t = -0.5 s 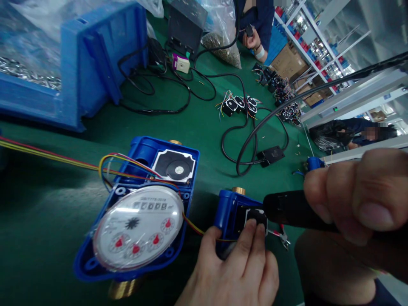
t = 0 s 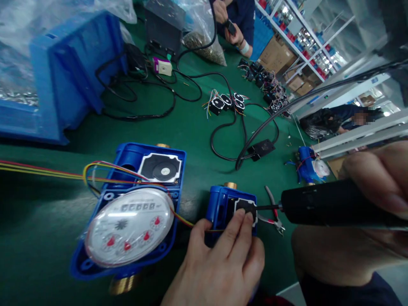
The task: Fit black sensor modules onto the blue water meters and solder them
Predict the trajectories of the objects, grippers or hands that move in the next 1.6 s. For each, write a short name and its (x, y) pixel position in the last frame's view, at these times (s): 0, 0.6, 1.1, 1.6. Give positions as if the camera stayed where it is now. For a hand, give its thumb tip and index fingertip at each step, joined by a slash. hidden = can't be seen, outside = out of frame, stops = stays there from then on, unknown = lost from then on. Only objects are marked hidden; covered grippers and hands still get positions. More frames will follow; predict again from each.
blue water meter: (231, 229) (235, 237) (245, 238) (257, 258)
left hand: (259, 280)/(258, 245) (257, 291)/(261, 241) (253, 276)/(266, 238) (256, 279)/(276, 244)

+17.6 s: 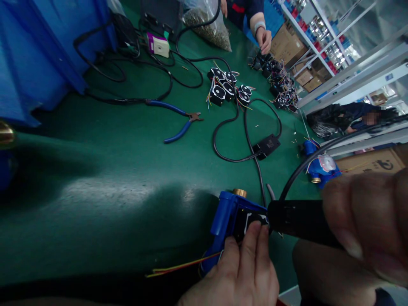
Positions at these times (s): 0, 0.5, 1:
blue water meter: (235, 238) (241, 246) (245, 249)
left hand: (265, 276)/(266, 249) outside/(275, 263) outside/(277, 257)

